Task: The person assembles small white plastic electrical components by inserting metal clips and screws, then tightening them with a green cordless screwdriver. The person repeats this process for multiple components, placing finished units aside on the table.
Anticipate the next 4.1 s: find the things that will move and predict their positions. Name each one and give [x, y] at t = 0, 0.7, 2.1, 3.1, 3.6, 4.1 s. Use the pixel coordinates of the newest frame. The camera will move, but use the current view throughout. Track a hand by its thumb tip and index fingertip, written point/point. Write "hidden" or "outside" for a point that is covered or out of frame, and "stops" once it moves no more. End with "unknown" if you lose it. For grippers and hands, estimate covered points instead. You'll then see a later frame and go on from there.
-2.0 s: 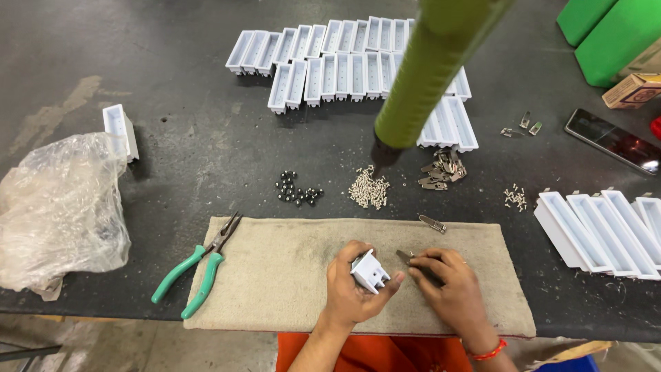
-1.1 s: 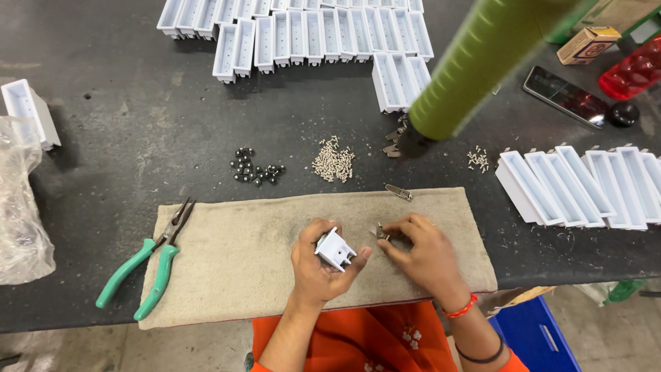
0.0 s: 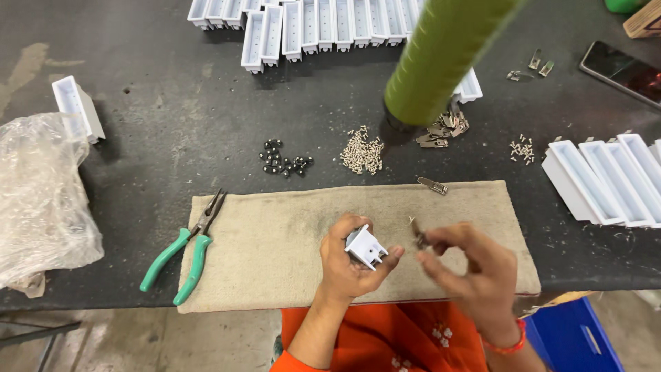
metal spring clip: [418, 236] [370, 244] [366, 247] [360, 246] [366, 241] [367, 249]
small silver screw: [411, 219] [411, 219] [408, 218] hidden hidden [376, 245]
green electric screwdriver: [444, 52] [444, 52] [444, 52] [444, 52] [444, 52] [499, 6]
left hand: [396, 249]/[362, 220] [387, 254]/[363, 220] [401, 257]/[369, 218] [403, 250]/[372, 209] [405, 244]/[373, 206] [401, 247]/[369, 215]
right hand: [418, 256]/[429, 231] [380, 266]/[389, 247] [415, 227]/[412, 217] [388, 253]/[382, 241] [390, 243]/[394, 231] [601, 66]/[555, 22]

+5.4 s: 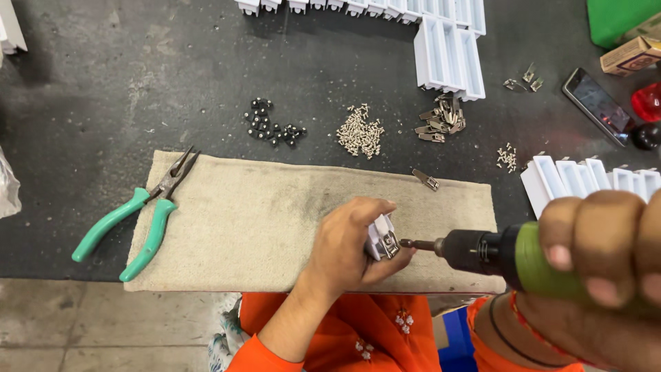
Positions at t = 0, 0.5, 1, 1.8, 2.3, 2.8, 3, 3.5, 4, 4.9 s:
white plastic housing: [381, 237] [386, 236] [389, 233] [386, 220] [380, 233] [410, 293] [411, 305] [397, 300] [397, 317] [375, 349]
metal spring clip: [388, 241] [392, 239] [396, 236] [392, 222] [389, 237] [422, 289] [426, 305] [409, 273] [406, 286] [408, 296]
green electric screwdriver: [563, 260] [560, 262] [563, 263] [560, 257] [605, 189] [630, 61] stops
left hand: [414, 247]/[388, 203] [418, 247]/[394, 202] [422, 244]/[395, 199] [421, 230]/[393, 186] [410, 242]/[380, 196] [421, 296]/[407, 258] [426, 311]/[407, 269] [431, 333]/[379, 247] [444, 354]/[386, 255] [384, 324]/[431, 270]
right hand: [656, 288]/[650, 299] [656, 317]/[649, 308] outside/[647, 310] outside/[651, 270] [660, 239]/[657, 146] [423, 310]/[441, 290] [427, 325]/[460, 305] [440, 296]/[435, 278] [424, 309]/[418, 285] outside

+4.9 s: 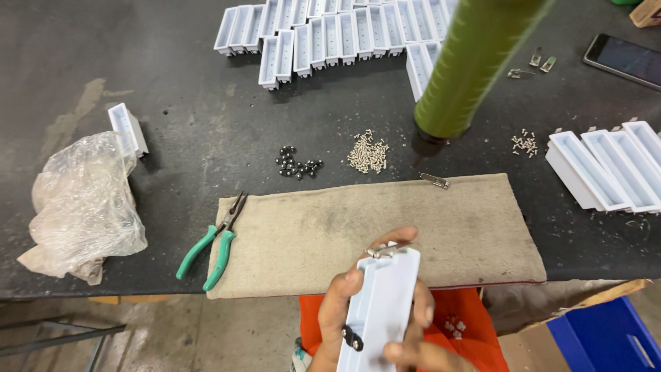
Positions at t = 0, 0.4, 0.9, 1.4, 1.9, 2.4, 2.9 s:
white plastic housing: [380, 310] [381, 314] [377, 310] [369, 309] [362, 305] [354, 314] [307, 310]
metal spring clip: [383, 251] [386, 258] [375, 253] [343, 255] [304, 269] [298, 298] hidden
left hand: [354, 267]/[412, 232] [351, 274]/[413, 240] [354, 273]/[391, 236] [344, 277]/[352, 231] [318, 290]/[299, 229] [309, 337]/[283, 239] [286, 254]/[280, 228]
right hand: [394, 355]/[383, 349] [395, 361]/[385, 356] [400, 363]/[389, 357] [407, 358]/[403, 344] [404, 369]/[429, 332] [412, 371]/[429, 331] [390, 365]/[380, 352]

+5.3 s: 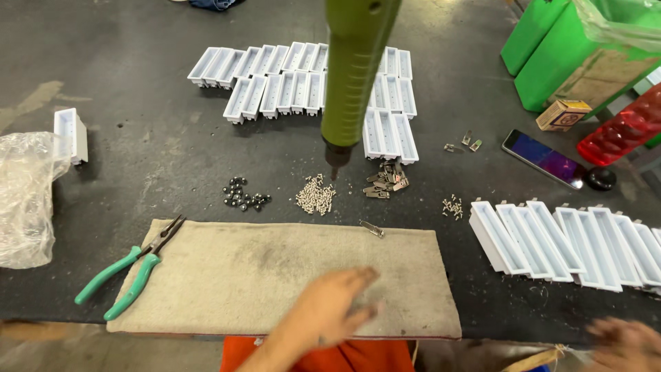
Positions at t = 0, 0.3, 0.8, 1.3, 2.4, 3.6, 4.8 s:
green electric screwdriver: [354, 67] [354, 67] [354, 67] [354, 67] [354, 67] [354, 67] [284, 177]
white plastic housing: [373, 135] [373, 135] [357, 135] [292, 278] [284, 275] stops
white plastic housing: [388, 134] [388, 134] [388, 134] [388, 134] [388, 134] [358, 127] [345, 141]
left hand: [375, 308]/[374, 270] [362, 182]/[359, 173] [364, 129]/[355, 127] [299, 223]/[296, 241] [273, 203]/[269, 197] [249, 179]/[242, 170] [217, 178]/[208, 166]
right hand: [623, 316]/[619, 308] [424, 288]/[421, 282] [398, 289]/[401, 286] [383, 296]/[386, 290] [334, 184]/[347, 163] [326, 138]/[334, 124] [316, 192]/[317, 152]

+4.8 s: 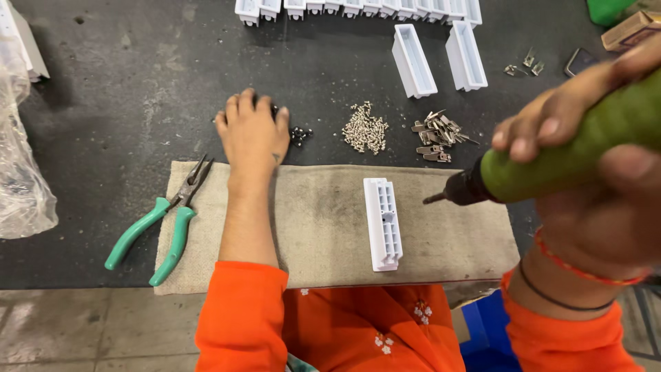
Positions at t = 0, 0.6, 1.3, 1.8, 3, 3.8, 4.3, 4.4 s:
green electric screwdriver: [578, 145] [582, 139] [542, 144] [540, 142] [552, 133] outside outside outside
black cable clamp with screws: hidden hidden hidden hidden [313, 105] [301, 92] [391, 204] [394, 211]
left hand: [279, 108]/[265, 92] [269, 119]/[268, 118] [286, 113]/[285, 110] [295, 132]/[289, 128] [310, 108]/[305, 105] [304, 92]/[298, 83] [390, 209]/[389, 197] [393, 217]/[392, 206]
right hand: [606, 165]/[603, 105] [562, 161]/[540, 136] [478, 166]/[490, 149] [479, 164]/[490, 144] [450, 168]/[462, 146] [523, 184]/[533, 149] [525, 207]/[530, 170] [514, 209]/[523, 170]

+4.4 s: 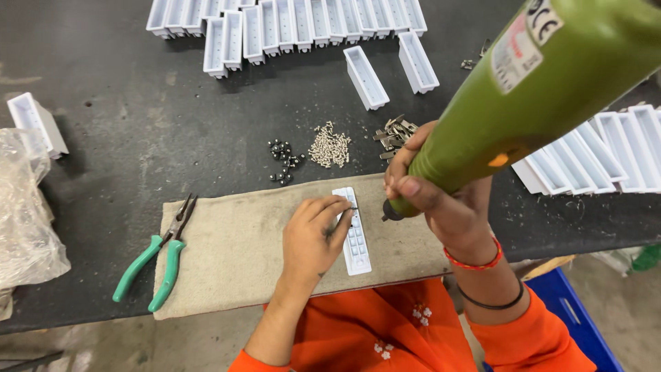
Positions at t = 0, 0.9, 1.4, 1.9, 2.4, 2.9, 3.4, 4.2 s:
green electric screwdriver: [522, 98] [494, 113] [486, 115] [468, 117] [454, 118] [458, 111] [442, 104] [498, 67]
black cable clamp with screws: [352, 209] [353, 214] [355, 214] [356, 212] [354, 211] [351, 213] [351, 213] [361, 220]
left hand: [349, 214]/[346, 204] [350, 223]/[348, 211] [350, 225]/[350, 216] [351, 222]/[348, 216] [348, 221]/[345, 215] [375, 247]/[329, 200] [375, 245]/[330, 198] [349, 255]/[332, 237]
right hand: [407, 181]/[414, 145] [398, 173]/[407, 145] [396, 172]/[403, 145] [383, 168]/[394, 144] [367, 165]/[383, 146] [369, 161]/[382, 141] [360, 161]/[374, 141] [410, 138]/[419, 115]

